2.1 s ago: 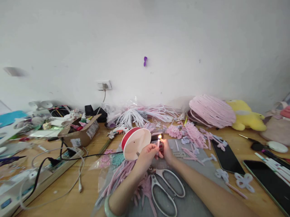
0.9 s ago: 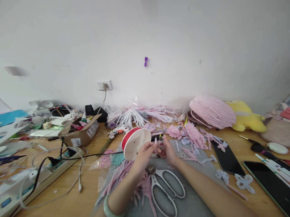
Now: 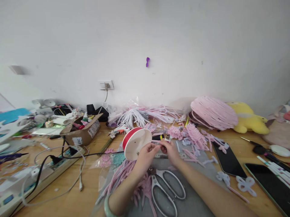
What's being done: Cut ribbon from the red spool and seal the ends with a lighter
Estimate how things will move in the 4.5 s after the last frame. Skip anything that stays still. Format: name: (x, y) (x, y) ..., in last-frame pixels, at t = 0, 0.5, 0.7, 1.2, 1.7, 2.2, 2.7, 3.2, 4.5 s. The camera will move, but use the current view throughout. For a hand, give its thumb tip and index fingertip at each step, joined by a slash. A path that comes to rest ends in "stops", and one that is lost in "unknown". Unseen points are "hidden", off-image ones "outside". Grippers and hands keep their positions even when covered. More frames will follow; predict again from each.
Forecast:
small patterned lighter: (163, 146) (163, 149) (163, 146) (162, 147) (161, 149) (161, 149) (160, 149) (160, 150) (157, 149)
short pink pipe cleaner piece: (156, 142) (157, 144) (157, 147) (158, 145) (158, 147) (158, 148) (157, 147) (157, 148) hidden
left hand: (160, 145)/(158, 151) (155, 149)/(157, 149) (154, 150)/(156, 151) (159, 145)/(158, 151) (160, 146)/(159, 150) (159, 147)/(159, 149) (159, 146)/(159, 150) (159, 146)/(159, 149) (130, 170)/(132, 174)
right hand: (159, 142)/(162, 147) (159, 146)/(162, 150) (161, 140)/(162, 144) (162, 136)/(158, 149) (161, 138)/(159, 147) (160, 139)/(159, 147) (159, 138)/(158, 147) (160, 138)/(158, 146) (156, 151)/(153, 152)

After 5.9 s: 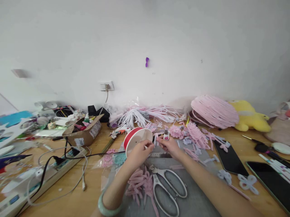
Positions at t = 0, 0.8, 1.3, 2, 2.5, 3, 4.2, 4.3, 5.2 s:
small patterned lighter: (166, 136) (164, 139) (163, 143) (163, 145) (163, 144) (162, 146) (162, 146) (162, 146) (166, 139)
left hand: (154, 145)/(155, 149) (156, 145)/(157, 148) (156, 142)/(156, 151) (160, 143)/(161, 150) (157, 144)/(159, 150) (158, 144)/(158, 150) (158, 142)/(157, 150) (157, 142)/(158, 149) (158, 144)/(160, 146)
right hand: (157, 139)/(158, 142) (155, 140)/(156, 143) (164, 133)/(160, 147) (162, 137)/(162, 149) (163, 137)/(163, 147) (162, 137)/(161, 148) (163, 135)/(160, 148) (163, 136)/(159, 148) (158, 139)/(160, 144)

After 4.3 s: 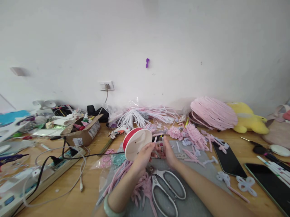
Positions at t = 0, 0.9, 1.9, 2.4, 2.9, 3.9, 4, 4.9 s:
small patterned lighter: (161, 146) (165, 140) (162, 149) (161, 149) (160, 149) (159, 149) (159, 149) (162, 147)
short pink pipe cleaner piece: (155, 142) (156, 138) (158, 146) (158, 147) (156, 146) stops
left hand: (156, 142)/(157, 149) (157, 145)/(159, 147) (161, 147)/(160, 151) (159, 147)/(158, 151) (158, 146)/(157, 149) stops
right hand: (162, 136)/(158, 149) (157, 140)/(159, 144) (162, 136)/(160, 150) (159, 137)/(159, 146) (159, 137)/(159, 149) unknown

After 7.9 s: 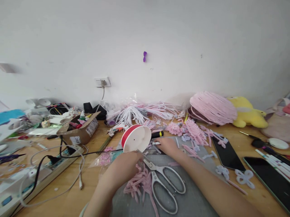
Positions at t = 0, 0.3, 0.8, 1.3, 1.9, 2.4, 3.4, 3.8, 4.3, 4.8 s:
small patterned lighter: (156, 143) (163, 137) (161, 139) (158, 140) (161, 145) (160, 145) (161, 146) (160, 146) (161, 144) (162, 138)
left hand: (133, 169)/(141, 165) (150, 152)/(151, 152) (152, 140)/(153, 144) (153, 141)/(153, 144) (158, 143)/(159, 149) (158, 142)/(159, 150) (159, 144)/(158, 153) (159, 143)/(157, 152) (157, 140)/(157, 147) (153, 138)/(154, 145)
right hand: (158, 145)/(155, 144) (155, 141)/(157, 143) (152, 143)/(153, 145) (157, 138)/(153, 138) (160, 134)/(160, 148) (160, 136)/(159, 146) (159, 136)/(158, 147) (160, 137)/(158, 146) (161, 134)/(158, 145) (154, 139)/(158, 144)

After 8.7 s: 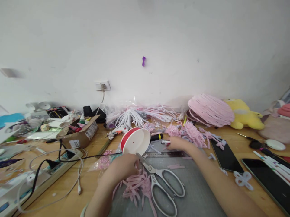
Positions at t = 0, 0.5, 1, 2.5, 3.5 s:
small patterned lighter: (166, 142) (165, 136) (165, 135) (159, 144) hidden
short pink pipe cleaner piece: hidden (157, 151) (157, 151) (154, 141) (158, 145)
left hand: (134, 171)/(138, 170) (156, 152)/(154, 158) (155, 150)/(153, 157) (157, 144)/(156, 153) (160, 149)/(160, 158)
right hand: (168, 150)/(168, 149) (164, 142)/(165, 142) (164, 142)/(163, 140) (159, 133)/(154, 143) unknown

